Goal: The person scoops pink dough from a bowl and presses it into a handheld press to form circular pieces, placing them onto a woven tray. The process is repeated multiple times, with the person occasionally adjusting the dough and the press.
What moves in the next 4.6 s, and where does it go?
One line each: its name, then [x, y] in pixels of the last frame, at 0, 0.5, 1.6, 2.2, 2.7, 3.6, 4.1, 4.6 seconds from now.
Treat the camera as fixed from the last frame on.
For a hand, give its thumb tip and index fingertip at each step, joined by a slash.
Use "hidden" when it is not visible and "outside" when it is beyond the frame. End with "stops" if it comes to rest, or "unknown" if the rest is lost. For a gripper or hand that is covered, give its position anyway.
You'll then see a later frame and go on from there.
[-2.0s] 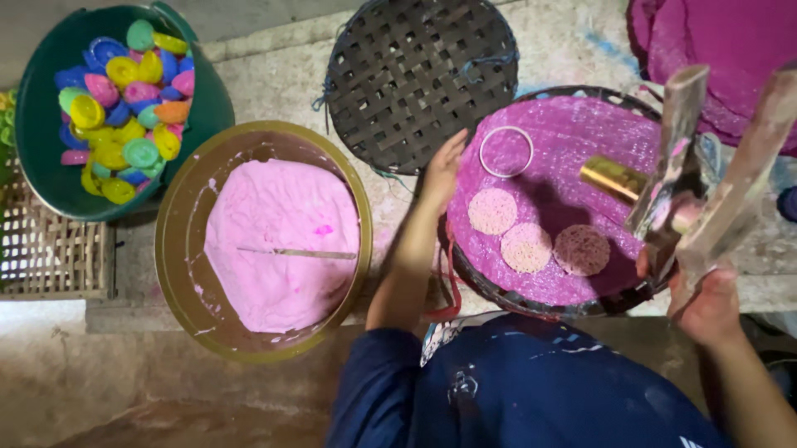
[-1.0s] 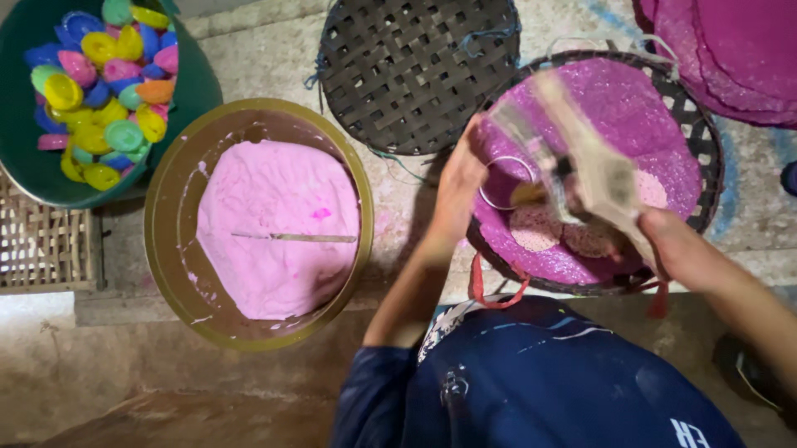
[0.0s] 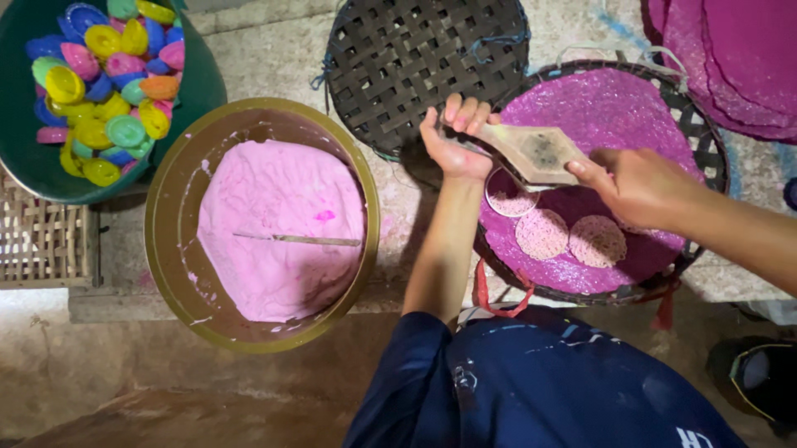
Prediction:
wooden press half with brass barrel: [521, 177] [528, 184] [724, 183] [639, 337] outside [187, 348] [195, 342] [133, 356]
wooden press plunger with white piston: [538, 154] [545, 162] [775, 201] [740, 363] outside [124, 306] [144, 296] [79, 309]
white ring mold: [512, 193] [512, 193] [526, 195] [542, 137] stops
thin dough spatula: [300, 239] [300, 239] [300, 239] [300, 239] [300, 239] [314, 205] [280, 203] [315, 221]
left hand: [432, 108]/[449, 123] [438, 116]/[456, 128] [524, 229]/[525, 150] [675, 403]/[773, 353] [540, 412]/[562, 380] [209, 330]/[199, 326] [205, 325]/[172, 320] [139, 337]/[92, 339]
right hand: [575, 162]/[590, 167] [574, 172]/[594, 187] outside/[726, 230] [796, 401]/outside outside/[738, 425] [303, 248]/[308, 233] [246, 246]/[244, 236] [289, 252]/[285, 251]

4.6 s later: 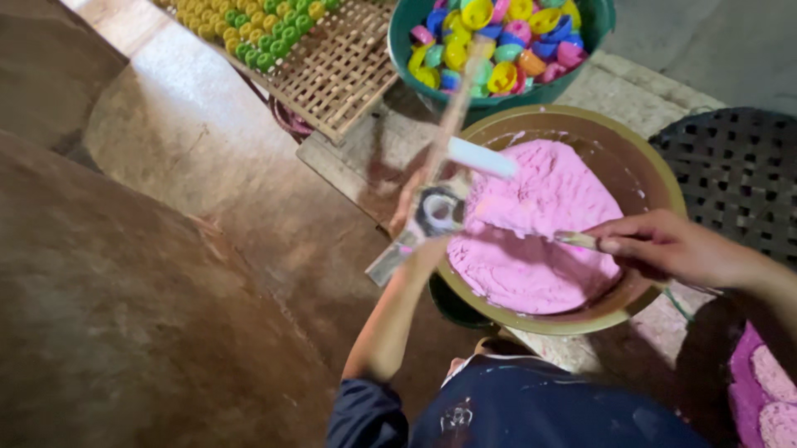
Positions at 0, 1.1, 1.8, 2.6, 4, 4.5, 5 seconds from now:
wooden press half with brass barrel: [438, 212] [509, 243] [508, 211] [479, 189] [540, 223] [778, 397] outside
wooden press plunger with white piston: [453, 149] [564, 197] [545, 137] [513, 115] [587, 140] outside outside
thin dough spatula: [554, 235] [571, 260] [536, 202] [650, 200] [556, 247] stops
left hand: [455, 203]/[434, 175] [529, 247]/[521, 202] [522, 202]/[508, 176] [503, 213]/[500, 196] [546, 247]/[552, 223] outside outside
right hand: [605, 248]/[584, 242] [668, 294]/[640, 263] [585, 256]/[575, 215] [678, 247]/[677, 222] [647, 270]/[685, 201] outside outside

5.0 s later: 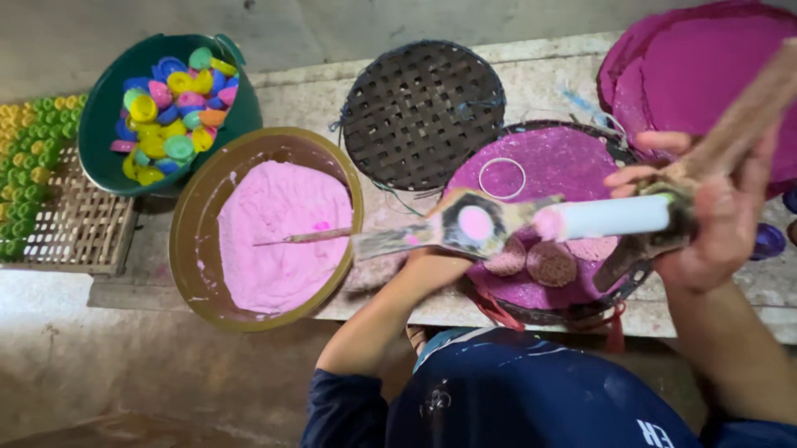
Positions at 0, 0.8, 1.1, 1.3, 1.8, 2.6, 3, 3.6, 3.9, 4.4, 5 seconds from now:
wooden press half with brass barrel: [473, 227] [503, 229] [567, 196] [606, 176] [556, 145] [474, 205] [458, 181] [464, 174] [450, 177] [461, 178] [480, 207]
wooden press plunger with white piston: [660, 214] [566, 215] [635, 207] [672, 202] [618, 162] [518, 185] [488, 163] [488, 157] [473, 163] [484, 163] [520, 215]
white ring mold: [502, 178] [502, 178] [502, 178] [502, 178] [478, 191] [465, 196] [459, 199] stops
woven tray lined with magenta mesh: [548, 218] [548, 218] [548, 218] [546, 208] [539, 202] stops
left hand: [504, 236]/[494, 207] [522, 261]/[536, 220] [485, 132]/[474, 109] [467, 156]/[472, 140] [451, 215]/[467, 197] [406, 128]/[429, 110] [402, 116]/[411, 117] [411, 116]/[422, 115] [398, 112]/[407, 114] [411, 117]/[421, 116] [405, 140]/[427, 117]
right hand: [706, 178]/[751, 96] [601, 266]/[556, 207] [653, 262]/[607, 236] [673, 246]/[621, 222] [610, 202]/[566, 189] [566, 220]/[546, 255] [517, 180]/[524, 224] [508, 171]/[528, 206] [494, 181]/[506, 213] [505, 175]/[514, 203] [535, 236]/[520, 220]

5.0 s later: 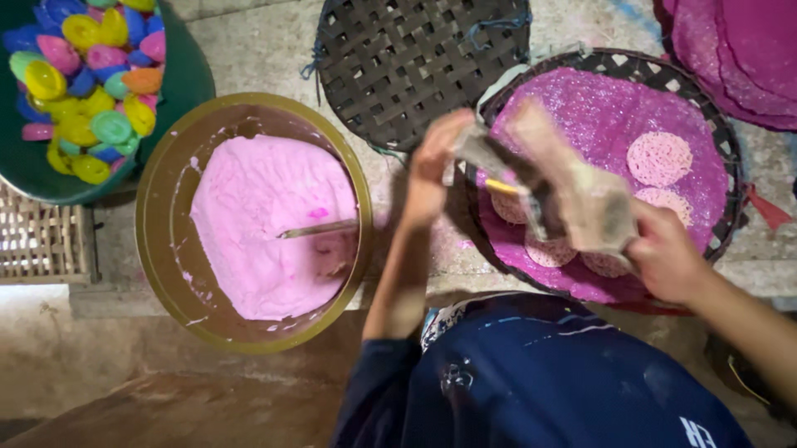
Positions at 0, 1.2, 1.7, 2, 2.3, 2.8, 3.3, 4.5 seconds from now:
wooden press half with brass barrel: [536, 199] [695, 197] [698, 197] [689, 186] [664, 181] [558, 149] [546, 143] [538, 116]
wooden press plunger with white piston: [592, 209] [771, 231] [768, 227] [756, 216] [729, 200] [589, 114] [573, 112] [562, 95]
white ring mold: [514, 199] [535, 190] [538, 195] [539, 128] [536, 135] [532, 146] stops
left hand: [451, 162]/[477, 119] [528, 225]/[530, 150] [530, 230]/[534, 146] [532, 163]/[525, 86] [518, 137]/[530, 88] [450, 46]/[483, 59] [451, 61]/[470, 79] [433, 25]/[468, 43]
right hand: [616, 239]/[591, 213] [784, 286]/[692, 245] [781, 281]/[695, 242] [770, 264]/[676, 238] [736, 244]/[668, 242] [628, 121]/[632, 175] [604, 118]/[618, 153] [593, 106]/[602, 105]

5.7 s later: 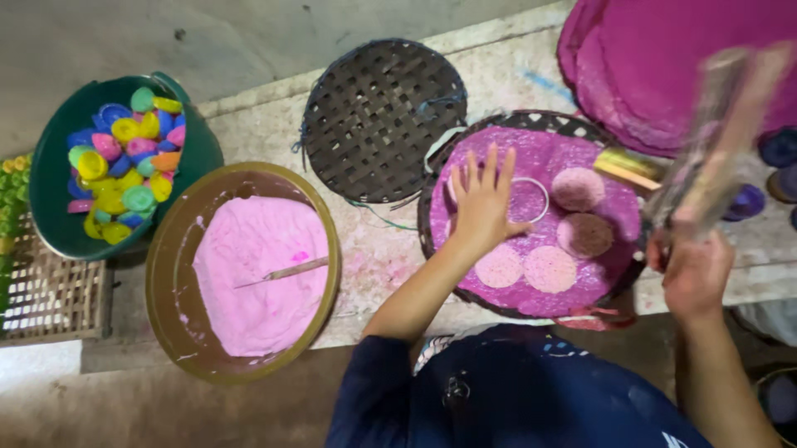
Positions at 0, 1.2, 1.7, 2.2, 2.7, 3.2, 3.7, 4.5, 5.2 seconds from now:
wooden press half with brass barrel: [666, 184] [240, 441] [147, 368] [107, 402] [90, 377] [171, 322] [158, 318] [181, 312] [173, 337]
wooden press plunger with white piston: [712, 187] [274, 380] [102, 332] [69, 366] [48, 344] [154, 271] [123, 268] [161, 261] [169, 288]
white ring mold: [523, 202] [483, 209] stops
thin dough spatula: [286, 273] [286, 273] [266, 265] [223, 273] [249, 306] [223, 275] [198, 283] [234, 271] [227, 290]
left hand: [530, 231]/[510, 150] outside/[265, 424] [172, 353]/[167, 349] [117, 382]/[95, 381] [106, 362]/[77, 364] [182, 318]/[151, 298] [155, 310]/[123, 305] [172, 309]/[125, 285] [189, 338]/[157, 308]
right hand: [704, 252]/[665, 244] [298, 326]/[267, 333] [264, 279]/[269, 265] [195, 293]/[204, 286] [220, 326]/[225, 316] [188, 303]/[187, 290] [197, 326]/[152, 310] [173, 316]/[175, 312] [191, 332]/[180, 321]

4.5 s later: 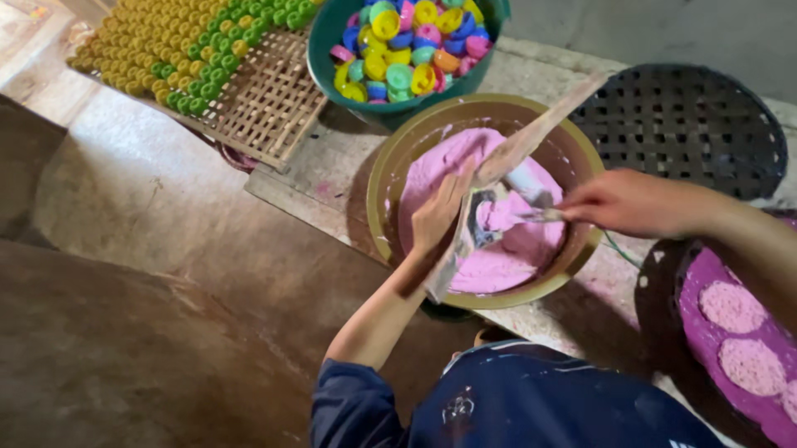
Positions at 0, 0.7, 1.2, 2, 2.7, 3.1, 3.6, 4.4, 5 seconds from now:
wooden press half with brass barrel: [483, 218] [477, 236] [431, 202] [517, 240] [779, 400] outside outside outside outside
wooden press plunger with white piston: [513, 164] [517, 196] [438, 143] [568, 184] outside outside outside outside outside
thin dough spatula: [536, 215] [501, 223] [480, 229] [495, 225] [505, 223] stops
left hand: [475, 209]/[463, 160] [494, 249]/[483, 201] [447, 203]/[419, 161] [523, 273]/[544, 258] outside/[762, 404] outside outside outside outside
right hand: [548, 231]/[535, 225] [522, 250]/[512, 232] [512, 251]/[497, 222] [620, 228]/[640, 150] outside outside outside outside outside

